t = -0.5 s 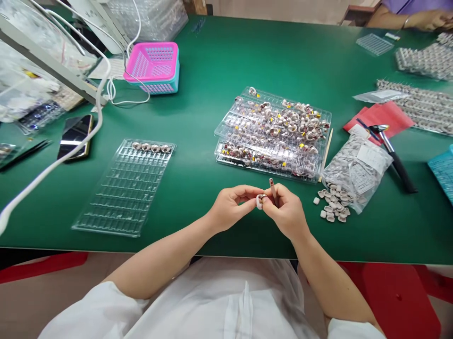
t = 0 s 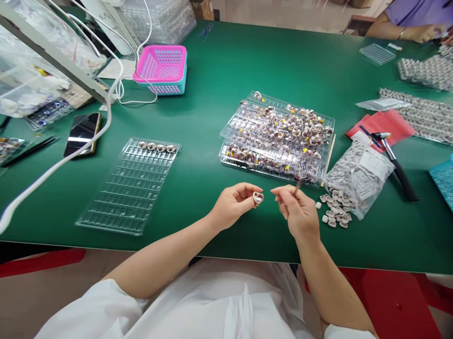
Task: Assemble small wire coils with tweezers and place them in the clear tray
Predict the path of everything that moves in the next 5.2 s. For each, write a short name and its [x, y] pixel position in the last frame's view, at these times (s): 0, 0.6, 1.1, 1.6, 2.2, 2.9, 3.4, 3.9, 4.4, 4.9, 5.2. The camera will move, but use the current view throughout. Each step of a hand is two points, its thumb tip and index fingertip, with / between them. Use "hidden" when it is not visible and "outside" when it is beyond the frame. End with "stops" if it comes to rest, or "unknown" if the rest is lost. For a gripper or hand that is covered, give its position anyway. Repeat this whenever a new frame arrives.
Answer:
small white ring-shaped coil assembly: [258, 198] [250, 193] [250, 193] [251, 193] [252, 194] [253, 197] [254, 200] stops
metal tweezers: [297, 189] [300, 198] [291, 205] [291, 205] [290, 206] [293, 204] [291, 196] [293, 199] [293, 200] [301, 190] [278, 199]
left hand: [262, 198]/[262, 193] [254, 192]/[253, 189] [253, 193]/[254, 190] [253, 193]/[254, 190] [254, 194]/[254, 190] [251, 199]/[257, 194] [250, 199]/[259, 196] [251, 202]/[259, 199] [250, 199]/[258, 196] [255, 203]/[260, 199] [257, 202]/[260, 198]
right hand: [282, 192]/[272, 193] [292, 198]/[288, 193] [278, 205]/[276, 198] [278, 206]/[276, 198] [277, 207]/[273, 199] [280, 207]/[276, 201] [281, 199]/[278, 196] [282, 202]/[277, 199] [281, 204]/[278, 199] [284, 196]/[273, 193] [262, 204]/[260, 200]

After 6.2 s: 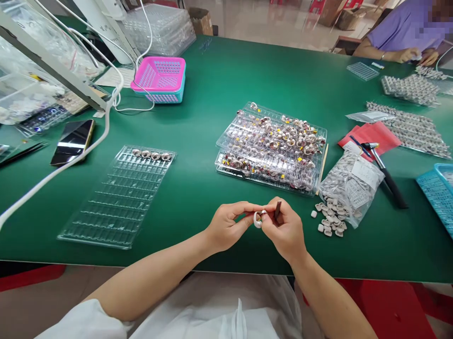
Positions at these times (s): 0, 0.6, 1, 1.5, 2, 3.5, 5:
small white ring-shaped coil assembly: [258, 219] [257, 219] [256, 218] [258, 214] [249, 201] [256, 206] [258, 210]
metal tweezers: [277, 212] [277, 212] [276, 209] [274, 205] [276, 201] [272, 203] [273, 207]
left hand: [258, 217]/[266, 211] [256, 218]/[265, 212] [257, 217]/[264, 210] [260, 214]/[263, 207] [254, 201]/[255, 197] [257, 207]/[257, 202] [258, 209]/[259, 210]
right hand: [262, 215]/[263, 215] [261, 218]/[266, 218] [260, 216]/[263, 216] [261, 213]/[263, 212] [264, 209]/[262, 205] [261, 210]/[260, 213] [259, 213]/[260, 211]

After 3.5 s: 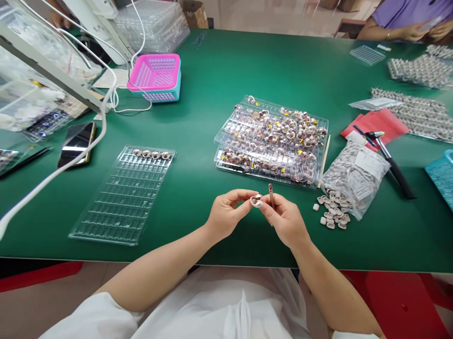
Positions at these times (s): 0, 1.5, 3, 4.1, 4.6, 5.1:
metal tweezers: [272, 197] [273, 202] [282, 199] [295, 203] [330, 235] [304, 226]
left hand: [256, 202]/[257, 197] [257, 204]/[259, 205] [256, 205]/[255, 202] [256, 202]/[254, 203] [257, 207]/[258, 208] [259, 209]/[259, 207]
right hand: [260, 204]/[259, 208] [259, 207]/[260, 206] [268, 204]/[267, 199] [289, 205]/[274, 199] [342, 233]/[313, 228] [295, 226]/[292, 220]

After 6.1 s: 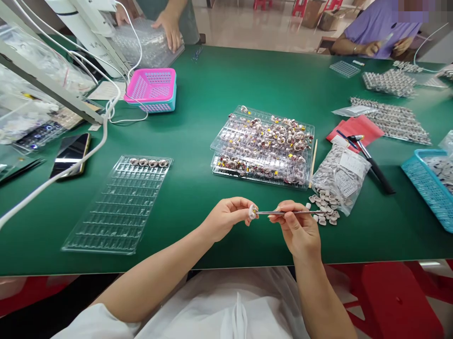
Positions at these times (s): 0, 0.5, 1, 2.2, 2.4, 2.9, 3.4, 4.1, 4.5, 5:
small white ring-shaped coil assembly: [253, 212] [257, 220] [255, 215] [252, 214] [252, 210] [248, 200] [249, 202] [253, 206] stops
metal tweezers: [290, 213] [294, 221] [344, 220] [280, 211] [270, 205] [265, 206] [278, 202] [275, 206] stops
left hand: [255, 212]/[255, 213] [257, 220]/[256, 221] [256, 216]/[256, 218] [254, 215]/[256, 214] [253, 211]/[254, 210] [250, 201]/[250, 201] [249, 202]/[251, 201] [253, 206]/[254, 204] stops
right hand: [288, 213]/[284, 211] [285, 226]/[279, 222] [331, 222]/[319, 213] [264, 208]/[265, 214] [263, 208]/[263, 202] [261, 207]/[257, 203] [262, 208]/[262, 205] [261, 210]/[258, 205] stops

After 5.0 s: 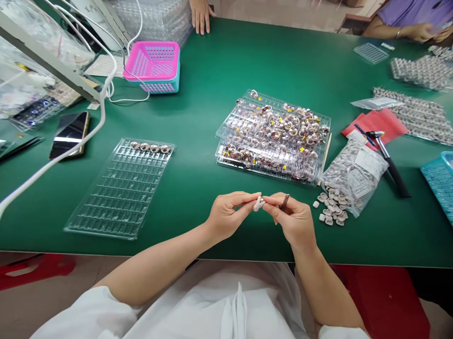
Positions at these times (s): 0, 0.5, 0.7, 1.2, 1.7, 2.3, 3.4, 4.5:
small white ring-shaped coil assembly: [259, 203] [258, 203] [258, 203] [263, 203] [264, 205] [263, 207] [266, 216] [266, 211]
metal tweezers: [283, 204] [282, 206] [282, 206] [283, 203] [283, 204] [281, 207] [277, 216] [276, 216]
left hand: [258, 205]/[263, 198] [256, 204]/[262, 197] [257, 204]/[264, 197] [257, 205]/[268, 197] [260, 209]/[267, 201] [259, 210]/[268, 205] [263, 236]/[271, 194] [265, 218]/[273, 200]
right hand: [266, 206]/[264, 200] [264, 206]/[262, 202] [266, 206]/[263, 201] [267, 204]/[264, 199] [268, 206]/[264, 201] [266, 206]/[261, 207] [263, 218]/[257, 213] [263, 211]/[266, 220]

